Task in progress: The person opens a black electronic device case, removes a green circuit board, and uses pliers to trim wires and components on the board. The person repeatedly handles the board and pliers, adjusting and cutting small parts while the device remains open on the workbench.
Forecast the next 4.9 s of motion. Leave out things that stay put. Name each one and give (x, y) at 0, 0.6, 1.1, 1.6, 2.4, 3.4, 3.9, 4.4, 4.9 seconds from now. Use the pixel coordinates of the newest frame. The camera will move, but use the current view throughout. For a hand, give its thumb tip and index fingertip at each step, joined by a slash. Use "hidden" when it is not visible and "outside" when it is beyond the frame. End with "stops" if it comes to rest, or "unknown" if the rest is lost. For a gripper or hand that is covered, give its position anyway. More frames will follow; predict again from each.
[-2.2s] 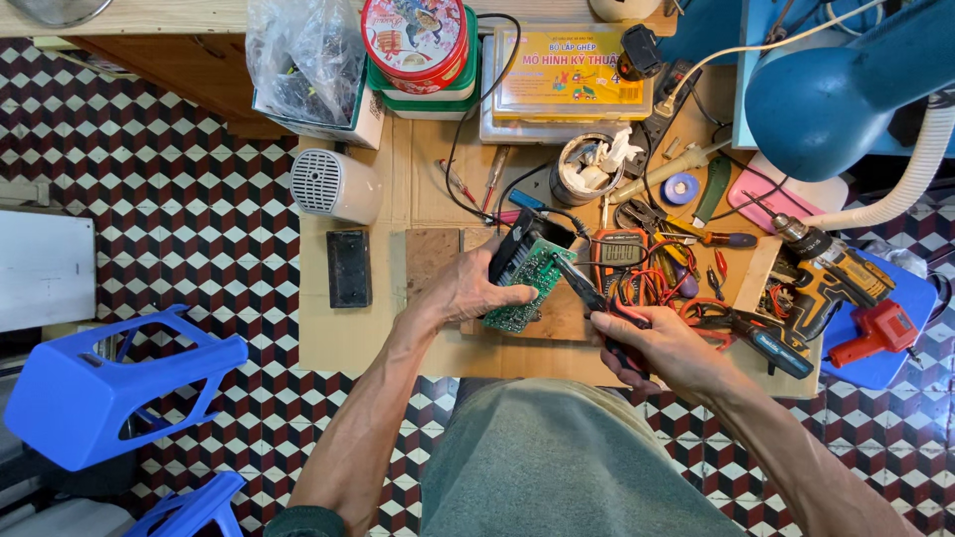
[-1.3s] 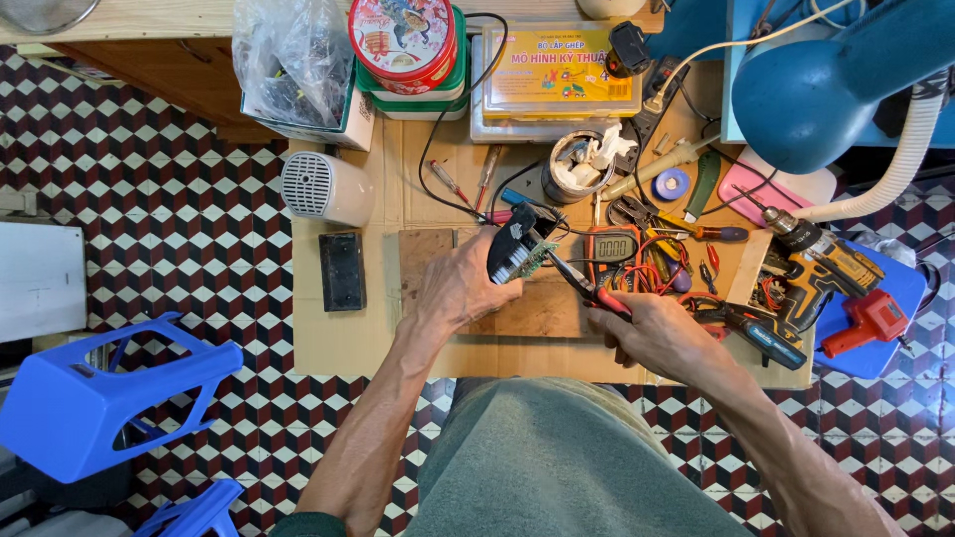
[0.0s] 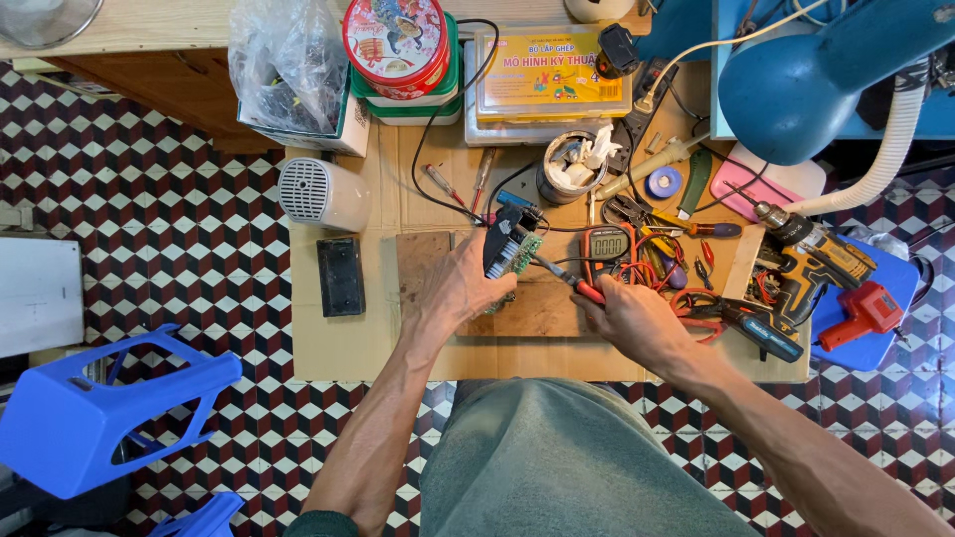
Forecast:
green circuit board in open black case: (513, 246) (505, 271) (511, 270) (522, 268) (532, 258) (546, 264) stops
red-handled needle-nose pliers: (579, 285) (544, 303) (537, 302) (553, 301) (546, 304) (545, 307) (561, 309) (555, 312) (566, 311)
left hand: (510, 276)/(490, 224) (513, 280)/(503, 257) (520, 283)/(511, 259) (536, 285)/(519, 248) (543, 279)/(525, 245) (566, 285)/(538, 255) (560, 291)/(539, 246) stops
right hand: (582, 302)/(605, 304) (550, 318)/(528, 321) (539, 312)/(516, 322) (549, 310)/(540, 334) (545, 324)/(522, 337) (550, 318)/(528, 341) (566, 324)/(547, 351) (559, 325)/(537, 349) (570, 327)/(549, 357)

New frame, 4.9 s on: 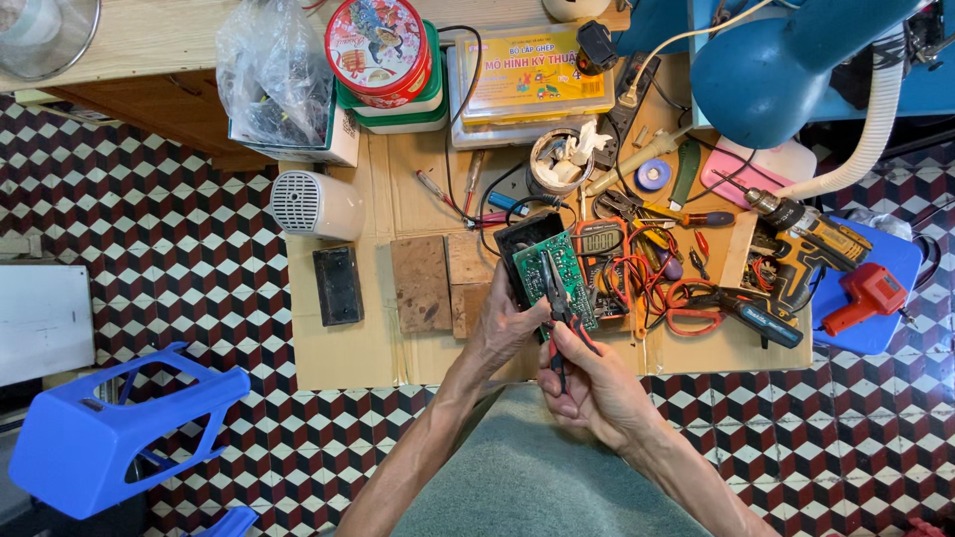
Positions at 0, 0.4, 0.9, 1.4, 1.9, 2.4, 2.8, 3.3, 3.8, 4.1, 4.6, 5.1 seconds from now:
green circuit board in open black case: (545, 273) (527, 282) (516, 280) (515, 267) (518, 265) (518, 267) (519, 266) (522, 265) (549, 285) (481, 288) (428, 280) (424, 284)
red-handled needle-nose pliers: (561, 312) (593, 322) (593, 319) (593, 305) (597, 304) (599, 304) (599, 305) (602, 309) (606, 296) (625, 309) (586, 316) (592, 257)
left hand: (553, 296)/(537, 255) (534, 304)/(520, 256) (526, 308)/(495, 261) (523, 305)/(500, 254) (518, 302)/(500, 250) (520, 303)/(502, 262) (517, 296)/(500, 263) (520, 300)/(508, 250) (537, 321)/(523, 278) (490, 287)/(487, 277) (410, 270)/(431, 259) (406, 270)/(435, 258)
right hand: (566, 327)/(547, 358) (590, 340)/(584, 370) (588, 340)/(585, 357) (599, 335)/(599, 328) (606, 333)/(603, 321) (607, 333)/(607, 329) (607, 333)/(607, 333) (600, 331)/(612, 353) (596, 311)/(613, 304) (629, 334)/(632, 339) (579, 327)/(577, 344) (581, 272)/(593, 273)

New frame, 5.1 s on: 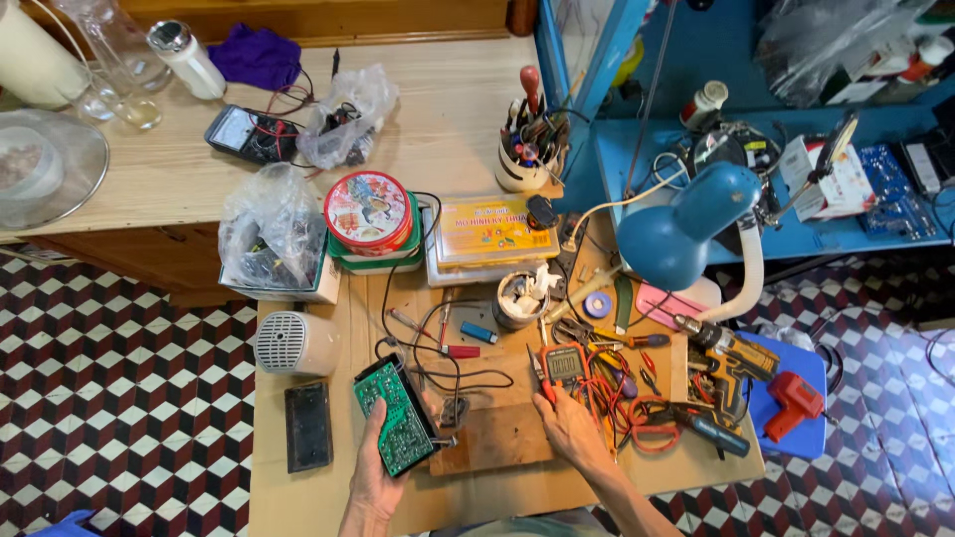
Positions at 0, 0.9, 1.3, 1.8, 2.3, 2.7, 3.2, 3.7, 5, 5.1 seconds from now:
green circuit board in open black case: (395, 415) (438, 318) (435, 315) (442, 304) (423, 330) (458, 352) (486, 362) (492, 364) stops
red-handled needle-nose pliers: (545, 383) (521, 379) stops
blue-handled cutting pliers: hidden hidden (548, 138) (577, 117) (543, 344) (567, 365) (594, 406) (550, 436) stops
left hand: (380, 402)/(406, 388) (411, 301)/(446, 297) (406, 299)/(444, 299) (414, 288)/(442, 287) (399, 317)/(420, 310) (432, 352)/(446, 332) (464, 364)/(472, 343) (485, 366)/(498, 347) (494, 374)/(494, 344) (498, 375)/(493, 344)
right hand: (538, 397)/(548, 397) (557, 154)/(565, 141) (546, 144)/(548, 134) (561, 115)/(576, 118) (552, 330)/(549, 338) (561, 429)/(545, 436) (604, 448)/(578, 457) (565, 460)/(549, 475) (561, 462)/(550, 491) (565, 459)/(557, 492)

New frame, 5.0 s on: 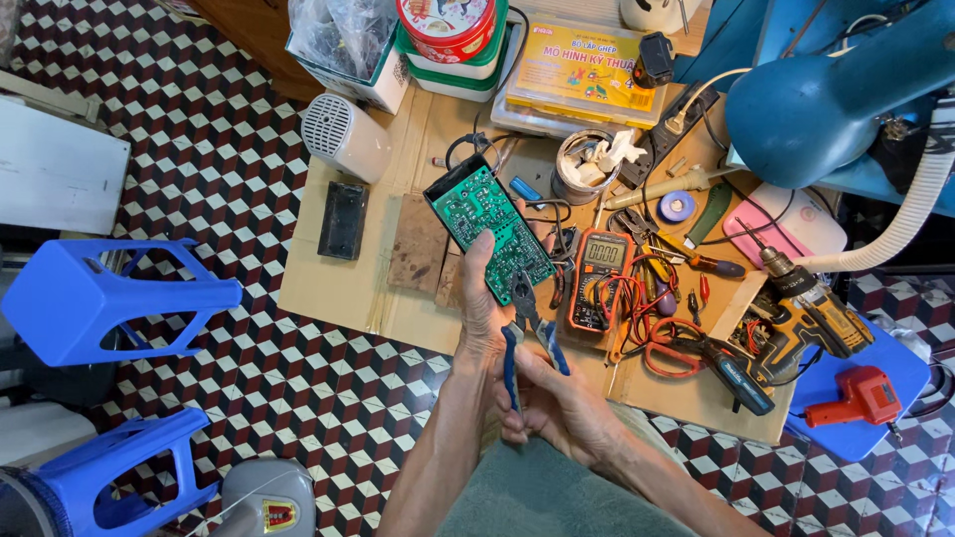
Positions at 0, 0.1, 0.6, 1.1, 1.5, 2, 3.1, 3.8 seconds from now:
green circuit board in open black case: (489, 230) (491, 230) (500, 234) (537, 236) (534, 231) (533, 221) (514, 237) (523, 268)
blue-handled cutting pliers: (530, 324) (533, 328) (540, 344) (546, 344) (552, 341) (564, 337) (579, 313) (547, 299)
left hand: (489, 231)/(510, 205) (492, 234)/(509, 205) (502, 241)/(531, 209) (527, 249)/(548, 231) (537, 253)/(539, 230) (551, 260)/(539, 218) (516, 236)/(524, 223) (520, 274)/(528, 256)
right hand: (527, 352)/(505, 375) (534, 351)/(512, 378) (542, 361)/(528, 395) (549, 358)/(542, 399) (557, 367)/(547, 390) (570, 356)/(560, 378) (577, 333)/(568, 357) (550, 309)/(515, 316)

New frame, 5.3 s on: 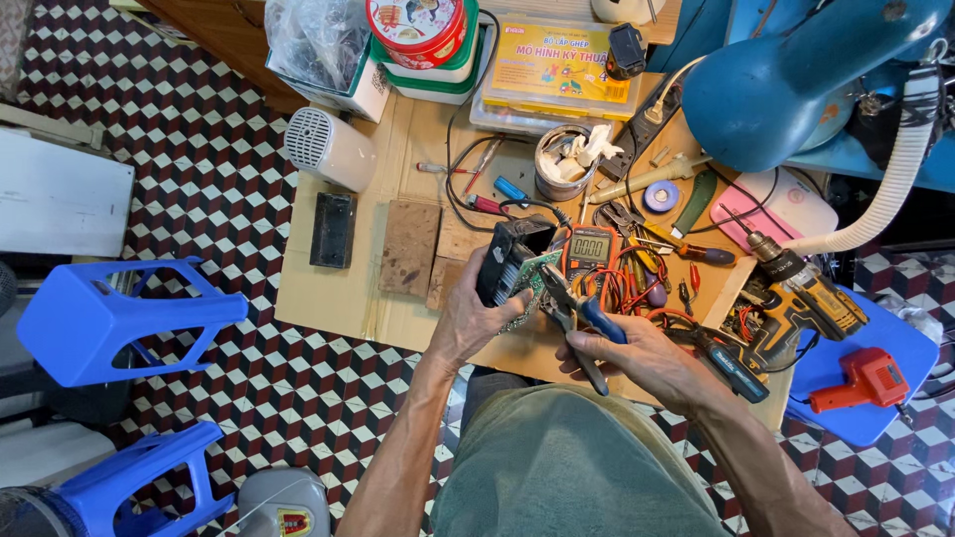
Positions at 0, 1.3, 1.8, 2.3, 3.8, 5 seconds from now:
green circuit board in open black case: (516, 265) (518, 271) (516, 270) (496, 283) (495, 270) (511, 267)
blue-handled cutting pliers: (576, 316) (594, 305) (603, 296) (564, 339) (520, 323) (535, 335)
left hand: (530, 297)/(506, 253) (530, 303)/(511, 237) (525, 305)/(508, 237) (499, 275)/(496, 253) (504, 287)/(485, 254) (517, 296)/(500, 254)
right hand: (580, 338)/(568, 345) (603, 327)/(615, 287) (597, 322)/(605, 335) (564, 345)/(557, 376) (527, 326)/(503, 344) (546, 334)/(520, 367)

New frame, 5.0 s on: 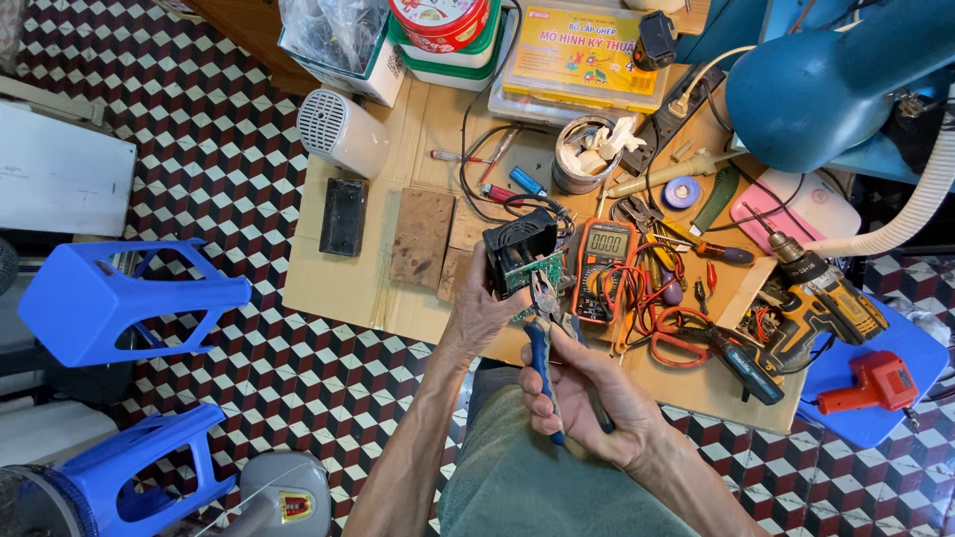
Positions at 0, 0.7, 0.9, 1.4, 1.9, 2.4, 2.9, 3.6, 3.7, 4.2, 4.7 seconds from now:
green circuit board in open black case: (525, 258) (517, 264) (518, 274) (518, 259) (522, 252) (528, 248) (532, 248) (540, 245) (538, 244) (525, 277) (521, 268)
blue-handled cutting pliers: (551, 328) (587, 336) (595, 320) (588, 287) (593, 283) (592, 282) (598, 300) (602, 305) (604, 307) (587, 319) (546, 326)
left hand: (530, 287)/(515, 244) (535, 275)/(510, 239) (531, 274)/(512, 245) (533, 278)/(502, 237) (542, 276)/(509, 234) (543, 276)/(509, 231) (539, 283)/(519, 230) (545, 275)/(524, 234) (545, 274)/(526, 226) (538, 286)/(511, 249) (534, 284)/(510, 252)
right hand: (561, 328)/(534, 360) (572, 348)/(578, 377) (588, 332)/(594, 366) (591, 311)/(589, 273) (602, 306)/(602, 266) (596, 304)/(601, 288) (594, 314)/(606, 334) (589, 312)/(611, 337) (588, 309)/(604, 338) (588, 324)/(572, 341) (544, 329)/(524, 342)

